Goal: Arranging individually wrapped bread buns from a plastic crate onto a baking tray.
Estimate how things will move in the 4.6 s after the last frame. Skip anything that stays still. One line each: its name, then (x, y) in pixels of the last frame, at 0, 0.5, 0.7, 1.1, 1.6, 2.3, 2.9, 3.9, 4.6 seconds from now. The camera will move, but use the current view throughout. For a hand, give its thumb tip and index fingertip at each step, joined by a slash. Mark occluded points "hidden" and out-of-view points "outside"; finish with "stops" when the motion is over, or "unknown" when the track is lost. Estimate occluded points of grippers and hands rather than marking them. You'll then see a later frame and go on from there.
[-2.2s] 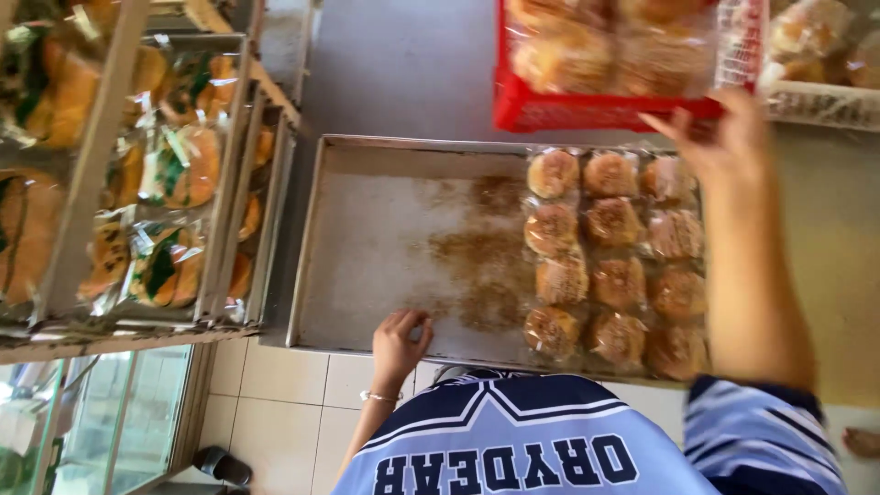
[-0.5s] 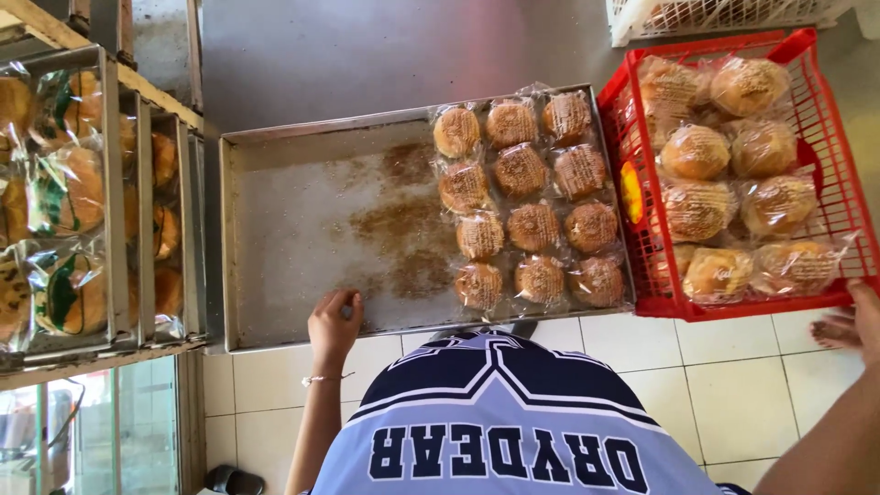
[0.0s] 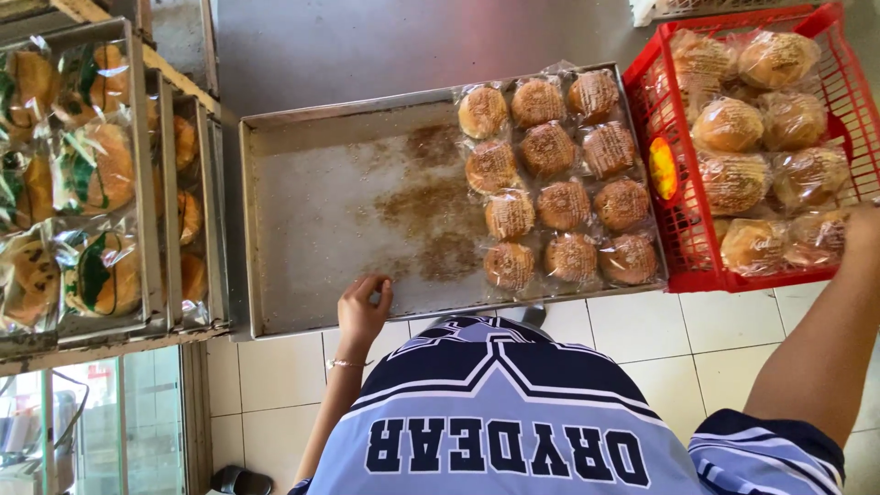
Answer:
wrapped bread bun: (814, 223) (719, 264) (551, 282) (461, 241) (435, 198) (425, 134) (410, 122) (413, 131) (413, 131)
wrapped bread bun: (733, 183) (733, 183) (733, 183) (733, 183) (733, 183) (733, 183) (733, 183) (748, 174) (489, 209)
left hand: (388, 284)/(390, 283) (439, 263)/(439, 249) (494, 294)/(490, 229) (452, 228)/(440, 212) (435, 181)/(423, 171) (433, 114)/(419, 101) (426, 106)/(419, 98) (679, 187)/(676, 158) (469, 220)/(463, 205)

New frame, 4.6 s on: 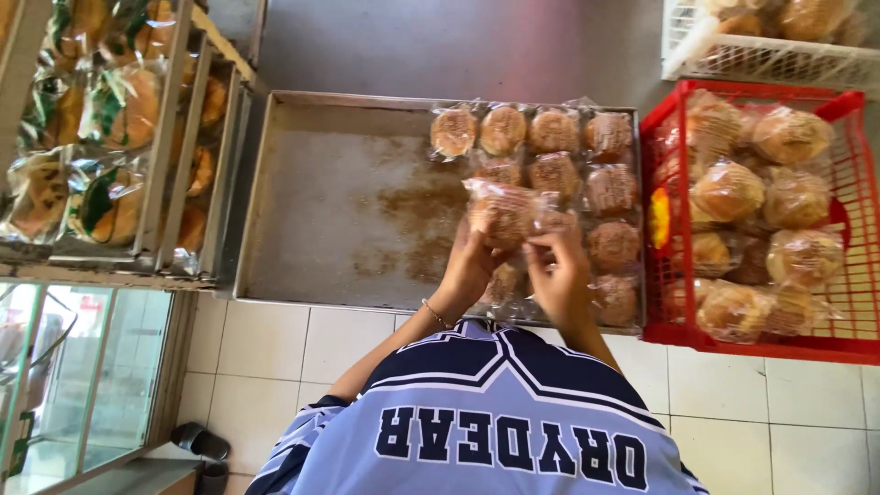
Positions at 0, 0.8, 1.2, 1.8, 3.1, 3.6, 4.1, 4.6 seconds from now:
wrapped bread bun: (503, 214) (446, 183) (441, 181) (438, 179) (447, 181) stops
wrapped bread bun: (733, 312) (733, 312) (733, 312) (733, 312) (773, 297) (739, 298) (571, 258) (449, 254)
left hand: (483, 223)/(481, 209) (439, 174)/(424, 169) (435, 173)/(426, 166) (429, 174)/(413, 155) (726, 274)/(734, 264) (717, 237)/(715, 242) (507, 224)/(533, 230) (441, 240)/(430, 233)
right hand: (527, 244)/(531, 239) (456, 275)/(451, 261) (488, 274)/(484, 261) (606, 291)/(601, 279) (803, 299)/(801, 285) (772, 301)/(768, 295) (599, 269)/(606, 268) (472, 302)/(473, 277)

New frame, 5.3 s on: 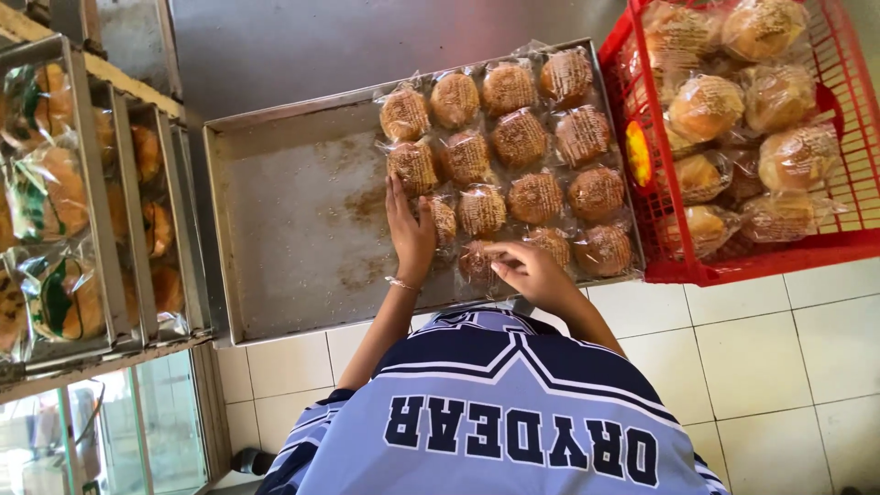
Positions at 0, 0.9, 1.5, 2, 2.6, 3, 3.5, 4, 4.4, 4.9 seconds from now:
wrapped bread bun: (437, 220) (463, 208) stops
wrapped bread bun: (796, 158) (796, 158) (799, 154) (779, 157) (826, 148) (717, 153) (552, 191) (443, 283) (465, 269) (474, 259)
left hand: (424, 200)/(394, 174) (497, 150)/(493, 115) (747, 211)/(752, 176) (735, 207)/(730, 174) (760, 167)/(771, 146) (667, 136)/(667, 130) (535, 190)/(515, 176) (442, 269)/(429, 255) (471, 254)/(446, 248) (473, 250)/(435, 223)
right hand: (495, 268)/(485, 251) (785, 205)/(782, 187) (817, 186)/(830, 160) (821, 184)/(814, 160) (846, 166)/outside (756, 197)/(768, 196) (577, 240)/(584, 229) (507, 264)/(500, 247) (504, 265)/(501, 254) (501, 268)/(494, 256)

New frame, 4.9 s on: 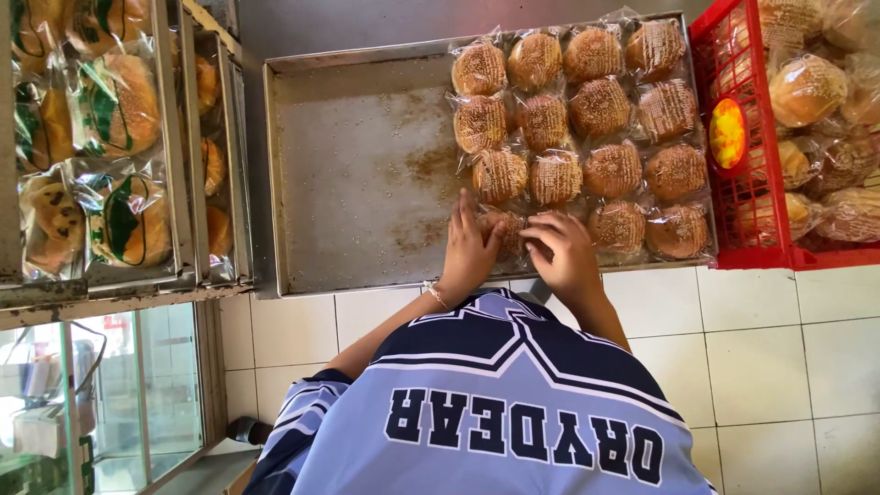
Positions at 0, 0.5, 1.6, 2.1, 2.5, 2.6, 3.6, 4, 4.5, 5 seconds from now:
wrapped bread bun: (500, 235) (499, 230) (517, 242) stops
wrapped bread bun: (807, 89) (807, 89) (807, 89) (800, 94) (805, 94) (839, 89) (690, 197) (583, 169) (442, 116) (439, 84)
left hand: (503, 225)/(465, 195) (504, 223)/(468, 180) (714, 137)/(715, 93) (766, 83)/(746, 59) (747, 60)/(766, 34) (794, 61)/(818, 37) (720, 149)/(715, 130) (568, 191)/(539, 143) (447, 124)/(414, 117) (443, 93)/(410, 81)
right hand: (527, 247)/(522, 234) (523, 251)/(518, 233) (808, 232)/(803, 224) (792, 238)/(787, 227) (791, 241)/(780, 229) (785, 244)/(779, 231) (653, 221)/(664, 174) (583, 177)/(582, 163) (479, 178)/(487, 133) (487, 179)/(491, 145)

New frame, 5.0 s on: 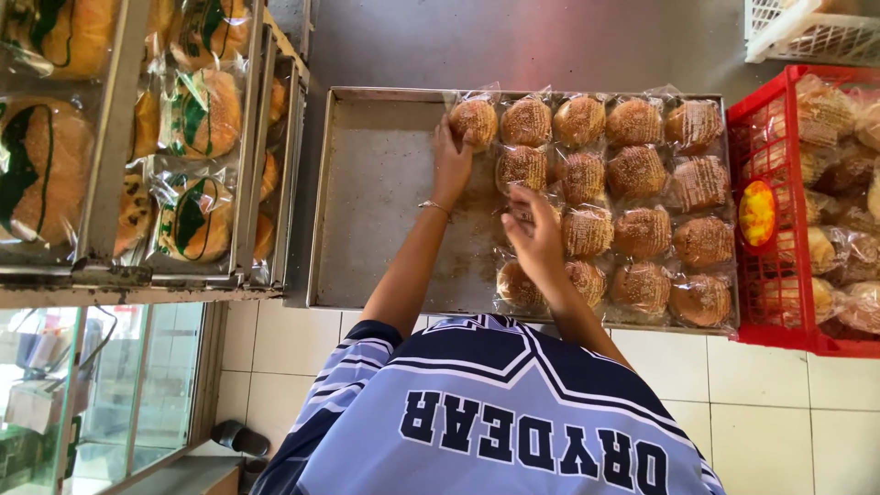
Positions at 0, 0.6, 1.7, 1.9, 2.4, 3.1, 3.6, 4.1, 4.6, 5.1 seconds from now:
wrapped bread bun: outside outside (813, 201) (807, 203) (867, 181) (569, 165) (467, 187) stops
left hand: (473, 132)/(446, 116) (541, 122)/(520, 88) (803, 240)/(792, 196) (808, 227)/(796, 184) (861, 179)/(829, 128) (559, 196)/(532, 157) (464, 212)/(444, 189) (465, 220)/(448, 186) (562, 187)/(556, 135) (799, 184)/(809, 125)
right hand: (502, 219)/(510, 188) (719, 249)/(744, 226) (842, 202)/(844, 202) (837, 204)/(821, 214) outside/(879, 191) (582, 205)/(603, 165) (483, 225)/(477, 191) (494, 222)/(487, 191) (723, 192)/(719, 166) outside

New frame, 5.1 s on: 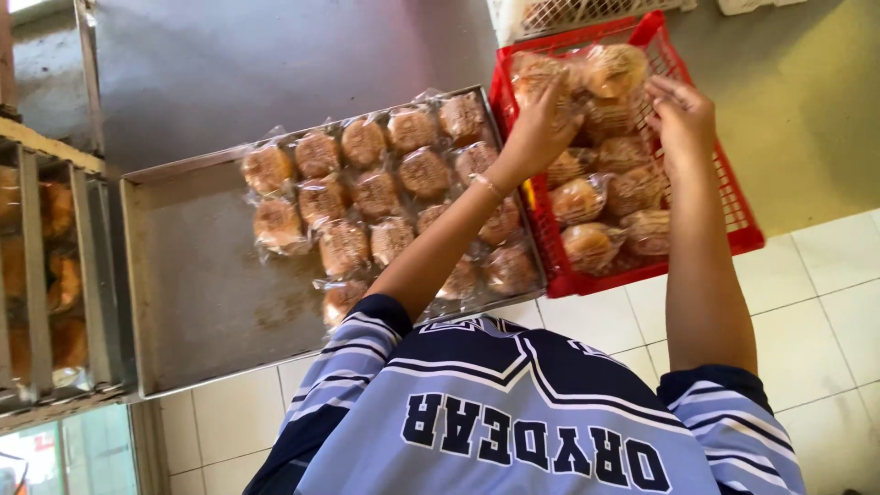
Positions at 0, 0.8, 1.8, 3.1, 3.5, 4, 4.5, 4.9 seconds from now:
wrapped bread bun: (613, 70) (610, 62) (602, 26) (305, 264) (318, 268) (320, 258) (300, 269) (300, 269)
left hand: (580, 122)/(565, 67) (608, 107)/(591, 56) (581, 55)/(559, 27) (319, 282)/(278, 264) (333, 291)/(301, 267) (332, 280)/(304, 252) (378, 242)/(359, 208) (510, 180)/(498, 137)
right hand: (657, 99)/(654, 81) (641, 85)/(651, 51) (639, 43)/(642, 23) (340, 273)/(320, 249) (351, 290)/(320, 265) (358, 280)/(337, 255) (468, 219)/(458, 196) (579, 135)/(575, 117)

